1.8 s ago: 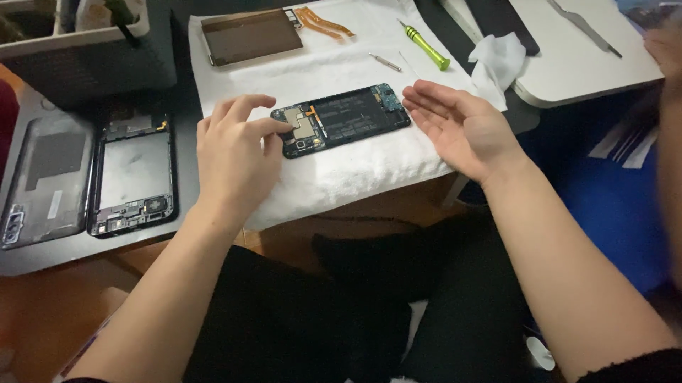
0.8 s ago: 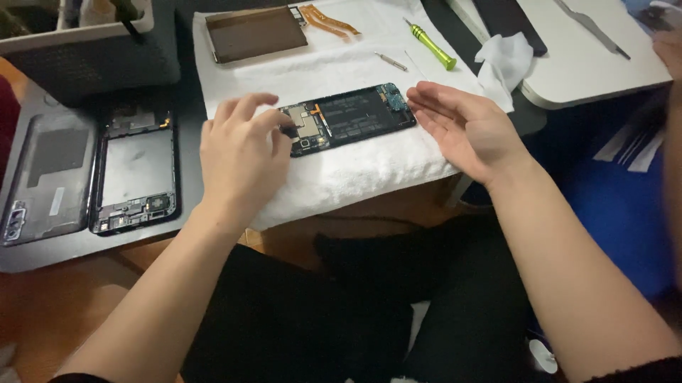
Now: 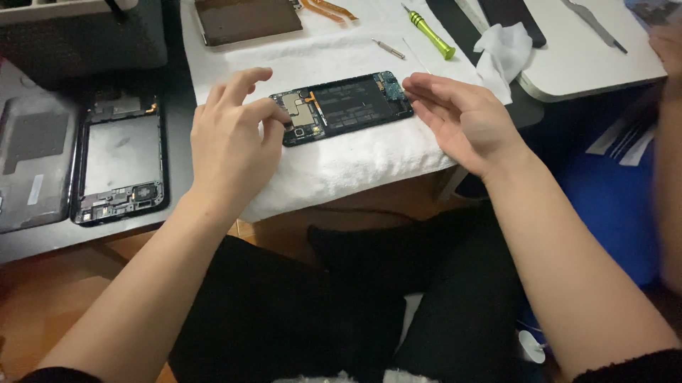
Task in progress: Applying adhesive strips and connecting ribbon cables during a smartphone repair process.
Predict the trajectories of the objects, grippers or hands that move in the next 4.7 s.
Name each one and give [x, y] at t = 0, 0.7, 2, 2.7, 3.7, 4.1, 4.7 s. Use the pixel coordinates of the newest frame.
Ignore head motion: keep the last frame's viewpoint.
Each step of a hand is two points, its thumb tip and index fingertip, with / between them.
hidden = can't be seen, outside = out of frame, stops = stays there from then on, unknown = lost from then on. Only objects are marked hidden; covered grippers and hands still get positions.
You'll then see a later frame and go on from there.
wide orange ribbon cable: [331, 6] [331, 6] [331, 6] [330, 8] outside outside [382, 57]
left hand: [270, 116]/[284, 126] [271, 118]/[284, 124] [272, 78]/[279, 80] [272, 80]/[284, 87] [269, 82]/[281, 85] [269, 83]/[281, 83] [277, 81]/[287, 83]
right hand: [434, 86]/[414, 78] [431, 81]/[415, 77] [375, 18]/[378, 18] [356, 21]/[380, 8] [366, 13]/[373, 18] outside [424, 42]/[421, 33]

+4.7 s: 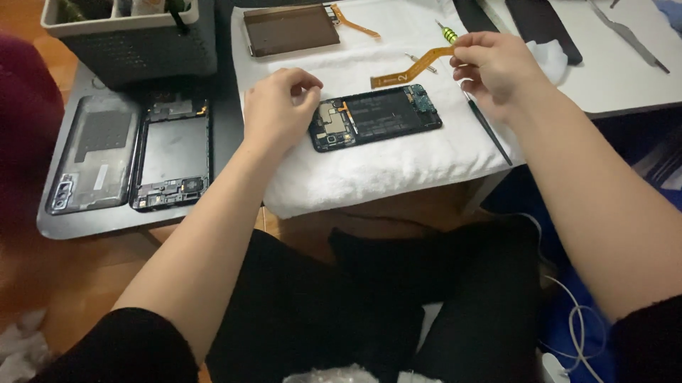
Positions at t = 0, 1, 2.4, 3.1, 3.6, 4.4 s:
wide orange ribbon cable: [415, 69] [380, 97] [381, 104] stops
left hand: [314, 89]/[322, 91] [332, 109]/[336, 103] [346, 116]/[332, 97] [331, 109]/[334, 105] [334, 114]/[333, 105] [338, 112]/[332, 104]
right hand: [457, 56]/[454, 48] [421, 79]/[412, 72] [413, 84]/[413, 78] [414, 87]/[412, 81] stops

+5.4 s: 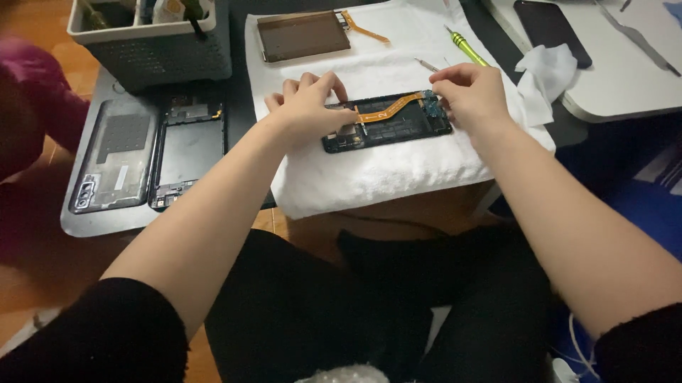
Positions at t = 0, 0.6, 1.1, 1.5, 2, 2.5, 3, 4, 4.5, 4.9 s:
wide orange ribbon cable: [391, 110] [385, 112] [375, 114] [367, 116] [374, 116] [381, 115] [380, 112] hidden hidden hidden
left hand: [354, 117]/[344, 106] [335, 115]/[344, 105] stops
right hand: [437, 90]/[429, 83] [365, 128]/[350, 121] [353, 135]/[360, 131] [353, 132]/[356, 112] [358, 125]/[355, 125] [356, 116]/[353, 122] [356, 115]/[353, 122] [368, 122]/[354, 125] [372, 121]/[356, 125] [372, 123]/[359, 129]

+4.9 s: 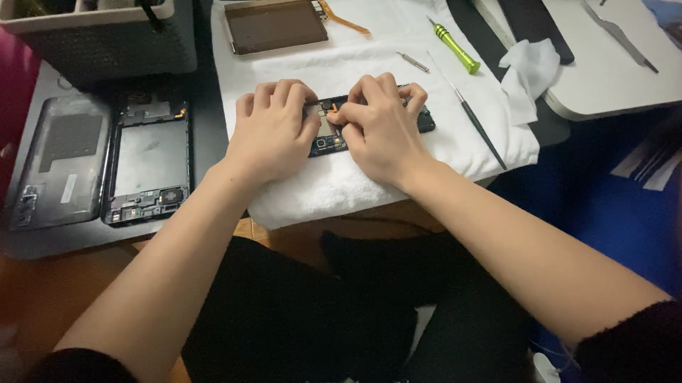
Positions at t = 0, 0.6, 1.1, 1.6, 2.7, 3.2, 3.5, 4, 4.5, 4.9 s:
wide orange ribbon cable: hidden hidden hidden hidden [384, 96] [385, 102] [384, 103] [357, 114] [364, 111] [373, 106]
left hand: [316, 114]/[311, 105] [314, 114]/[311, 105] [312, 113]/[312, 105] [317, 115]/[312, 104] [111, 59]/[155, 21] unknown
right hand: [353, 123]/[339, 129] [347, 126]/[337, 128] [341, 121]/[326, 124] [332, 124]/[342, 126] [337, 122]/[341, 135] [338, 120]/[342, 135] [337, 120]/[341, 134] [341, 123]/[341, 121] [362, 118]/[357, 103] [422, 96]/[403, 94]

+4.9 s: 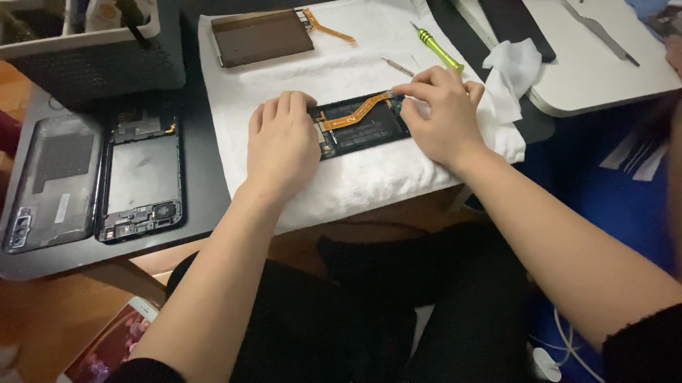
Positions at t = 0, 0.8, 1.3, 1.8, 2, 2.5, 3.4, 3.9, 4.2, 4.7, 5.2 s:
left hand: [299, 123]/[310, 108] [303, 121]/[312, 108] [301, 118]/[311, 109] [316, 118]/[312, 110] stops
right hand: [407, 101]/[389, 100] [410, 108]/[389, 96] [408, 107]/[386, 100] [407, 106]/[388, 105] [408, 107]/[388, 102] [406, 107]/[386, 103] [404, 103]/[386, 106] [405, 104]/[394, 112] [400, 106]/[388, 100] [385, 89]/[385, 95] [347, 32]/[361, 40]

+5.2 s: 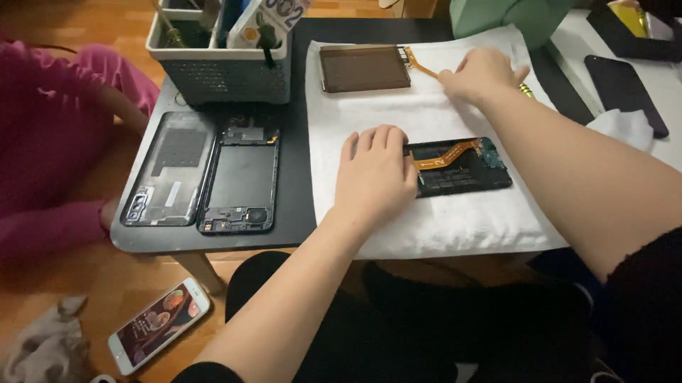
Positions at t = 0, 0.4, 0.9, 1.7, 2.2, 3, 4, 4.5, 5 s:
narrow orange ribbon cable: [423, 69] [424, 71] [465, 45] [445, 164] [447, 161] [446, 170] [428, 177] [416, 178] [412, 180]
left hand: [407, 160]/[402, 149] [408, 152]/[405, 139] [402, 155]/[400, 136] [394, 177]/[404, 132] [397, 173]/[408, 134] [405, 174]/[413, 137] [385, 165]/[398, 130] [387, 168]/[407, 137] [386, 167]/[405, 137]
right hand: [446, 76]/[457, 85] [454, 83]/[471, 72] [489, 57]/[485, 57] [489, 144]/[482, 137] [492, 143]/[485, 137] [488, 149]/[477, 149] [434, 184]/[428, 176] [416, 194]/[422, 193] [410, 198]/[423, 196]

